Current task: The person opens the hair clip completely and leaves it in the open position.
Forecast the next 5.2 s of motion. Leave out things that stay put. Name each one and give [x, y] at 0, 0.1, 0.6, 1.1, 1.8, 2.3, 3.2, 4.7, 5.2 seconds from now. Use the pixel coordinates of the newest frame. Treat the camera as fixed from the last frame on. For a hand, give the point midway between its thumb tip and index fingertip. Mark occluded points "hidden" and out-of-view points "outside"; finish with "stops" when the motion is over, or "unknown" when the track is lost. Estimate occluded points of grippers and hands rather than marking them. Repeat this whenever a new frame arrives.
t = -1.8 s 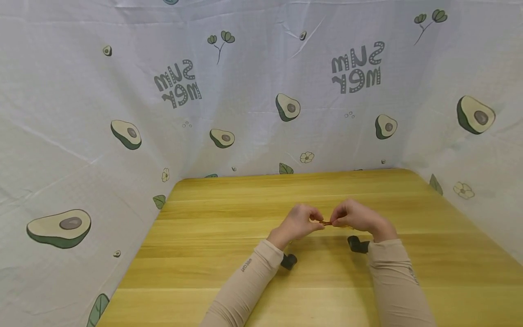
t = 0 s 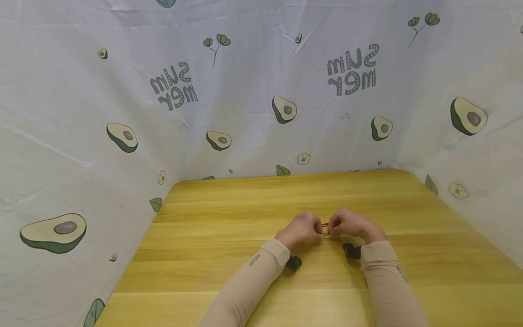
left hand: [332, 239] [332, 240] [332, 242] [332, 242] [329, 242] [318, 229] [300, 226] [298, 225] [302, 222]
right hand: [342, 235] [342, 236] [343, 238] [343, 237] [341, 235] [333, 228] [312, 229] [311, 227] [315, 224]

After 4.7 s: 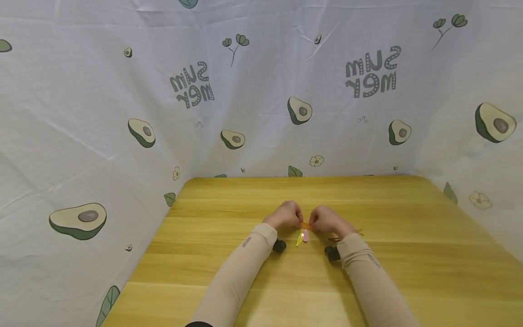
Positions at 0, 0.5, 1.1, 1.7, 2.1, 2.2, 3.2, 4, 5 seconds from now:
orange hair clip: [306, 225] [308, 223] [311, 223] [313, 224] [318, 225] [318, 225] [329, 230] [336, 230] [345, 229]
left hand: [310, 227] [314, 224] [316, 226] [319, 227] [325, 229] [325, 230] [338, 235] [343, 235] [351, 231]
right hand: [323, 229] [327, 227] [327, 227] [329, 227] [334, 229] [334, 230] [346, 235] [352, 235] [361, 235]

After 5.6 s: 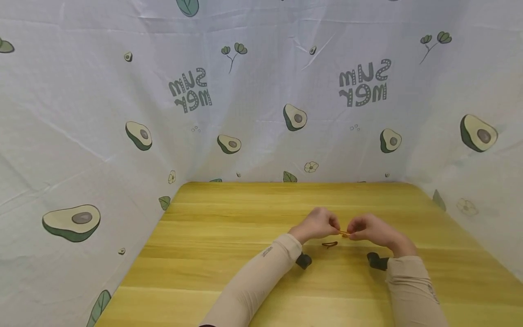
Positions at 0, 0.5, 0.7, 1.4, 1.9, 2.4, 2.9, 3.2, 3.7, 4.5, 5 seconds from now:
orange hair clip: [344, 233] [347, 236] [348, 236] [352, 241] stops
left hand: [350, 235] [352, 238] [352, 240] [354, 244] [354, 246] [354, 245] [355, 244] [356, 246] [355, 246] [347, 239] [321, 231]
right hand: [358, 238] [362, 239] [363, 241] [368, 246] [369, 248] [369, 250] [370, 251] [370, 251] [369, 250] [358, 236] [332, 230]

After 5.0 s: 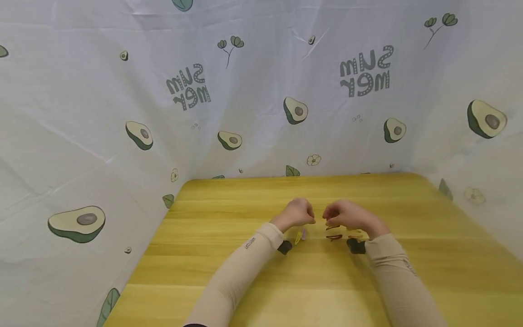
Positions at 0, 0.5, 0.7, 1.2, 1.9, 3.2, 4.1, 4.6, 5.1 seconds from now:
yellow hair clip: [298, 238] [298, 238] [298, 238] [297, 237] [298, 236] [306, 231] [311, 228] [314, 227] [317, 228]
left hand: [324, 225] [303, 236] [304, 240] [299, 238] [300, 238] [311, 233] [318, 229] [321, 228] [324, 229]
right hand: [335, 224] [313, 231] [311, 235] [314, 239] [312, 239] [322, 233] [327, 232] [330, 231] [334, 233]

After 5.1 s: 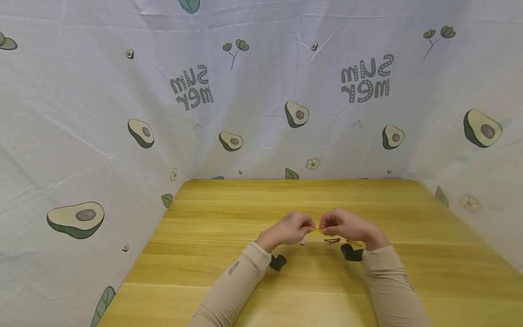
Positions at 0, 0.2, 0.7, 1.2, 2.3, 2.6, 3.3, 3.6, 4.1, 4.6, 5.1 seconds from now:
yellow hair clip: [317, 230] [318, 230] [320, 231] [325, 234] [332, 235] [334, 236] [335, 238] [335, 240] [335, 243] [337, 246] [338, 250]
left hand: [324, 232] [325, 232] [326, 233] [332, 237] [341, 238] [341, 240] [342, 244] [342, 245] [341, 248] [342, 252] [341, 254]
right hand: [334, 236] [334, 236] [336, 235] [342, 238] [349, 238] [349, 238] [351, 241] [352, 242] [352, 245] [353, 248] [354, 250]

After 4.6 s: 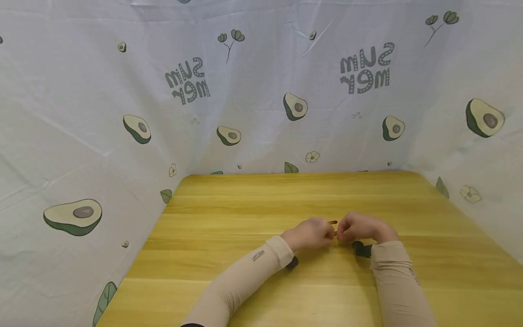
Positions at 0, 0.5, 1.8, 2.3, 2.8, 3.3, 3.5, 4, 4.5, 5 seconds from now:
left hand: [341, 245] [340, 247] [321, 233] [307, 234] [306, 234] [304, 233] [302, 232] [303, 233] [308, 233] [314, 230]
right hand: [352, 241] [353, 243] [333, 229] [314, 226] [319, 232] [320, 235] [320, 235] [321, 234] [323, 231] [322, 230]

